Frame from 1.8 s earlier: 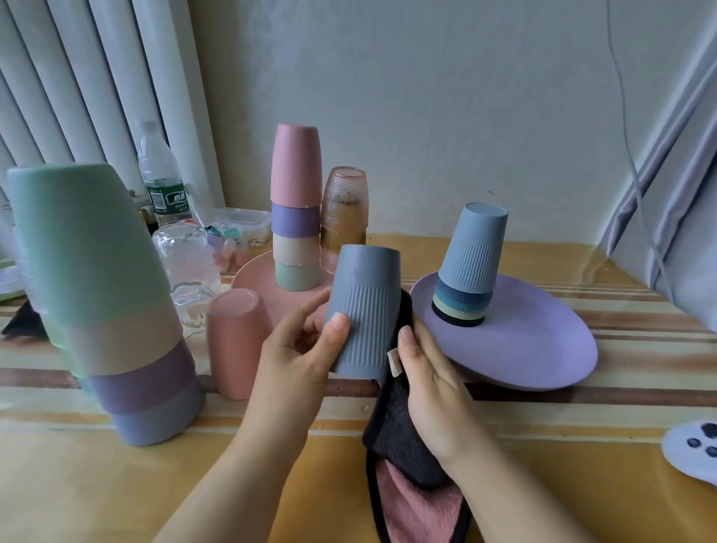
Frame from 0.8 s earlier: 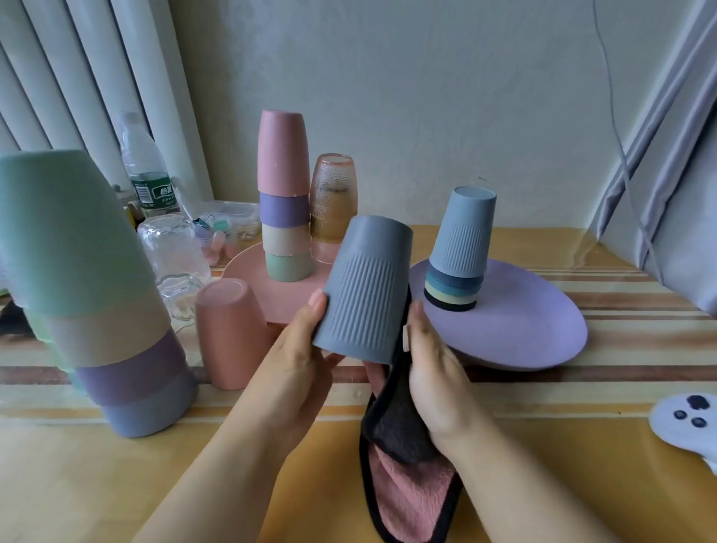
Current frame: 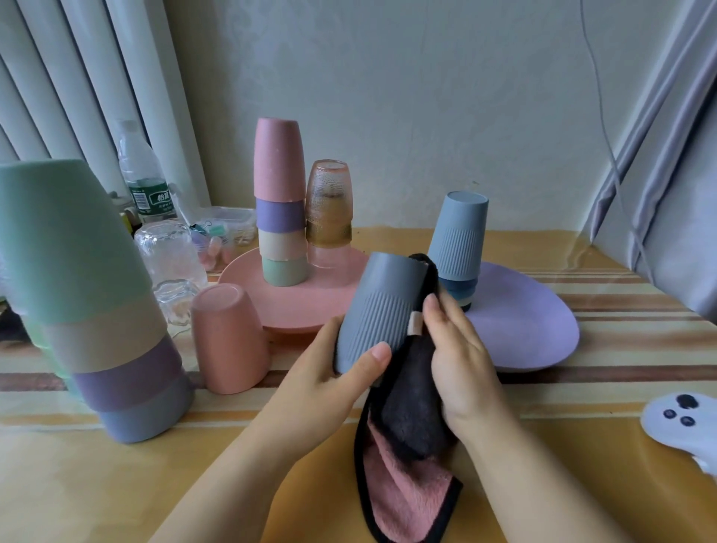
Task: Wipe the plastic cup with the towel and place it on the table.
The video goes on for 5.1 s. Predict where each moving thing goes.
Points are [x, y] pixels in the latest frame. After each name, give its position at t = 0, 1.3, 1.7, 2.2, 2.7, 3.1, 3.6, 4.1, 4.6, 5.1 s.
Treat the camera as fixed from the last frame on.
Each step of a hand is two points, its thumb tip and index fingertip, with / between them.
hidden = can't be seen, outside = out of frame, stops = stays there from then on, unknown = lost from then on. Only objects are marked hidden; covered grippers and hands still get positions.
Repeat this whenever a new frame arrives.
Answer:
gray-blue ribbed plastic cup: [381, 311] [395, 318] [355, 293] [360, 296] [375, 337] [390, 344] [328, 299] [361, 273] [478, 169] [462, 228]
pink and black towel: [408, 431] [411, 434] [393, 444] [393, 444] [417, 434] [415, 440] [408, 439] [443, 406] [440, 367] [438, 371]
left hand: [389, 346]/[384, 322] [369, 333]/[398, 332] [321, 292]/[347, 295] [374, 326]/[361, 307] [351, 317]/[403, 337] [400, 397]/[402, 360] [353, 346]/[338, 302] [395, 314]/[356, 275] [496, 204]/[464, 177] [471, 254]/[433, 228]
right hand: [419, 288]/[411, 265] [435, 278]/[414, 268] [401, 312]/[384, 275] [390, 302]/[393, 260] [426, 279]/[394, 278] [436, 281]/[405, 280] [384, 340]/[359, 290] [476, 315]/[464, 291] [469, 316]/[451, 287] [470, 318]/[453, 293]

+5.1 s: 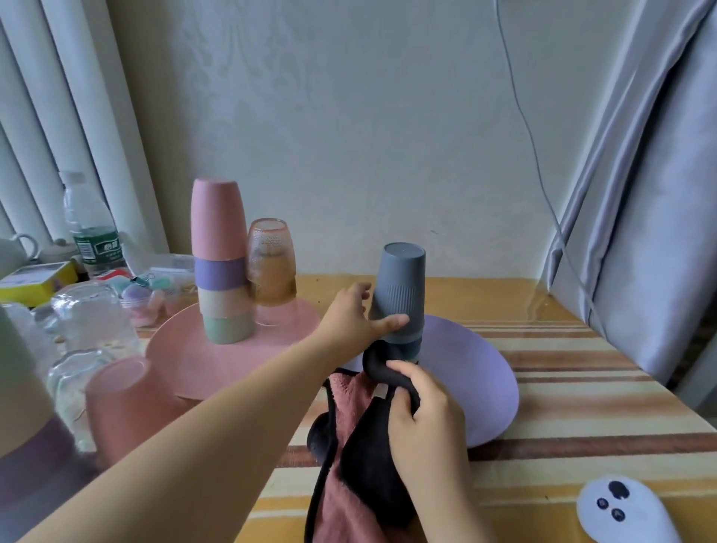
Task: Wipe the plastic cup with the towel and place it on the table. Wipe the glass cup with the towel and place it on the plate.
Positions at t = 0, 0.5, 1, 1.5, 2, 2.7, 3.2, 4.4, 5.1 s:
pink and black towel: [358, 453] [357, 458] [352, 436] [354, 446] [365, 479] [284, 478] [274, 459] [242, 534] [238, 517]
pink textured glass cup: [271, 250] [271, 250] [272, 243] [271, 214] [276, 365] [221, 382] [214, 384] [264, 411] [228, 373]
left hand: [406, 317]/[374, 287] [290, 256]/[236, 256] [290, 263]/[240, 256] [293, 235]/[238, 214] [310, 402]/[260, 352] [238, 401]/[242, 374] [230, 392]/[210, 375] [283, 447]/[294, 398] [215, 388]/[226, 364]
right hand: [397, 391]/[380, 364] [389, 397]/[373, 367] [387, 397]/[367, 366] [389, 396]/[369, 368] [374, 387]/[386, 349] [268, 398]/[250, 357] [267, 458]/[243, 371] [269, 402]/[260, 353] [260, 426]/[257, 363]

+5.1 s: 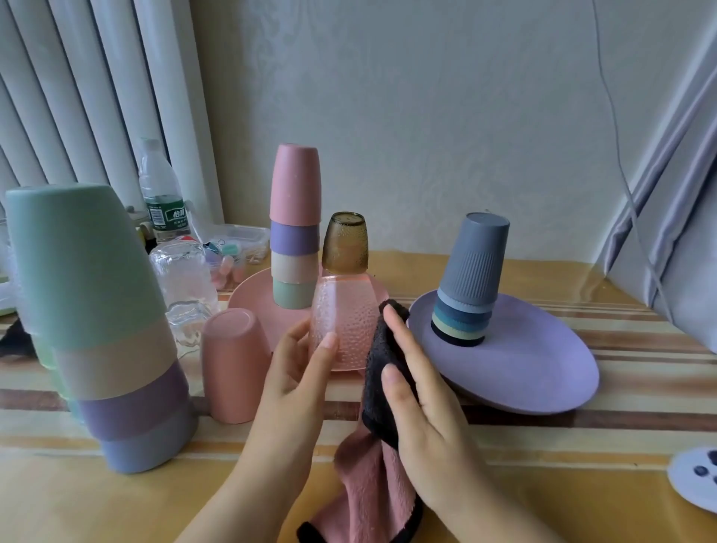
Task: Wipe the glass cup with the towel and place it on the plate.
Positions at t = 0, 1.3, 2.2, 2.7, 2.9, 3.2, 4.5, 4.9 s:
pink and black towel: [375, 448] [376, 459] [385, 461] [390, 475] [368, 471] [376, 468] [370, 470] [372, 475]
pink textured glass cup: [345, 321] [343, 338] [373, 338] [376, 371] [351, 354] [355, 341] [351, 352] [371, 362]
left hand: [345, 331]/[336, 315] [365, 342]/[347, 323] [349, 341]/[342, 337] [384, 380]/[387, 347] [349, 348]/[355, 330] [342, 327]/[321, 336] [374, 358]/[363, 342] [389, 393]/[387, 354]
right hand: [384, 370]/[380, 312] [376, 371]/[391, 311] [418, 344]/[408, 309] [418, 336]/[400, 319] [389, 360]/[362, 336] [398, 356]/[387, 321] [381, 359]/[379, 327] [410, 339]/[389, 328]

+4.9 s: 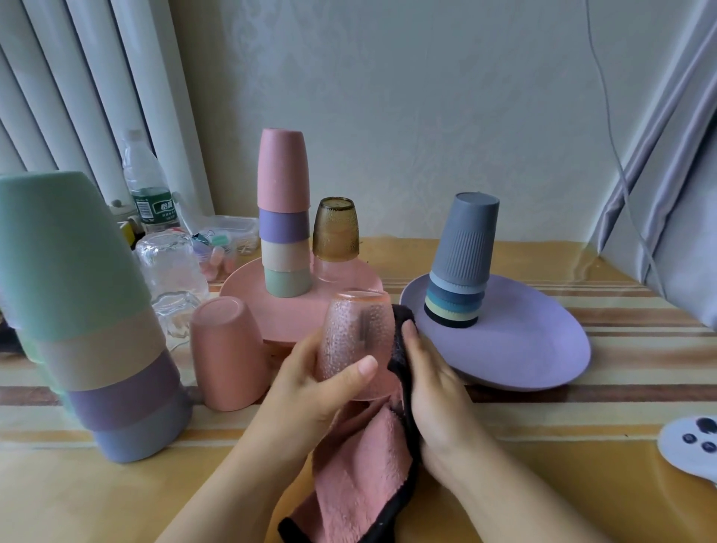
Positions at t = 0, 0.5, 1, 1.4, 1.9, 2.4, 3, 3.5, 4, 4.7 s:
pink and black towel: [364, 453] [408, 449] [422, 459] [430, 452] [430, 453] [434, 433] [427, 410] [428, 410] [431, 419] [423, 414]
pink textured glass cup: [357, 341] [360, 346] [432, 272] [493, 310] [481, 318] [468, 313] stops
amber textured glass cup: [335, 228] [335, 228] [335, 228] [335, 228] [335, 228] [335, 228] [339, 225] [341, 204] [353, 298] [339, 337]
left hand: [378, 372]/[377, 336] [383, 378]/[350, 344] [431, 305]/[395, 253] [479, 342]/[472, 303] [451, 334]/[444, 305] [363, 250]/[313, 236] [361, 245]/[319, 233] [367, 228]/[315, 204] [400, 333]/[357, 301] [378, 376]/[349, 344]
right hand: [398, 318]/[379, 311] [409, 350]/[406, 319] [415, 387]/[389, 357] [417, 387]/[390, 354] [415, 387]/[396, 354] [416, 384]/[395, 354] [417, 381]/[398, 350] [416, 380]/[398, 351] [419, 316]/[439, 305] [459, 338]/[434, 320]

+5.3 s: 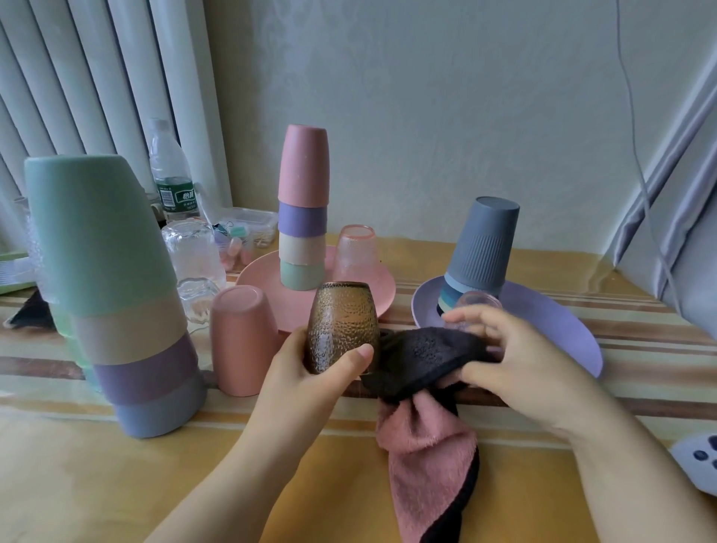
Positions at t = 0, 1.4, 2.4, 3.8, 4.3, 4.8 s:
pink and black towel: [428, 425] [416, 444] [404, 434] [404, 439] [406, 438] [410, 440]
amber textured glass cup: [342, 328] [378, 340] [365, 335] [366, 329] [352, 321] [369, 335]
left hand: [366, 349]/[353, 334] [402, 382]/[389, 329] [390, 365]/[362, 313] [332, 313]/[370, 322] [370, 349]/[356, 314] [351, 337]/[376, 347]
right hand: [447, 373]/[434, 320] [417, 313]/[414, 321] [409, 333]/[406, 301] [399, 312]/[378, 304] [384, 340]/[387, 318] [403, 308]/[381, 299]

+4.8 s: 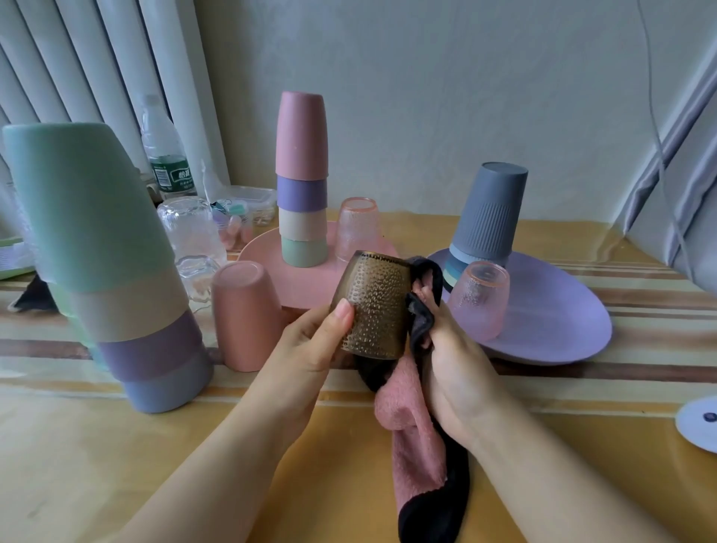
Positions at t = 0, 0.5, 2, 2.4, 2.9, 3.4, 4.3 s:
pink and black towel: [417, 409] [413, 411] [419, 418] [417, 412] [421, 404] [428, 419] [491, 392]
amber textured glass cup: [373, 305] [354, 296] [369, 308] [351, 305] [374, 316] [336, 302] [488, 250]
left hand: [355, 307]/[381, 319] [377, 321]/[357, 284] [365, 325]/[373, 314] [365, 311]/[366, 300] [380, 333]/[381, 321] [346, 313]/[338, 294] [500, 274]/[484, 237]
right hand: [408, 277]/[384, 271] [387, 304]/[392, 280] [400, 292]/[385, 274] [397, 306]/[384, 287] [415, 290]/[396, 277] [398, 343]/[389, 306] [494, 347]/[485, 316]

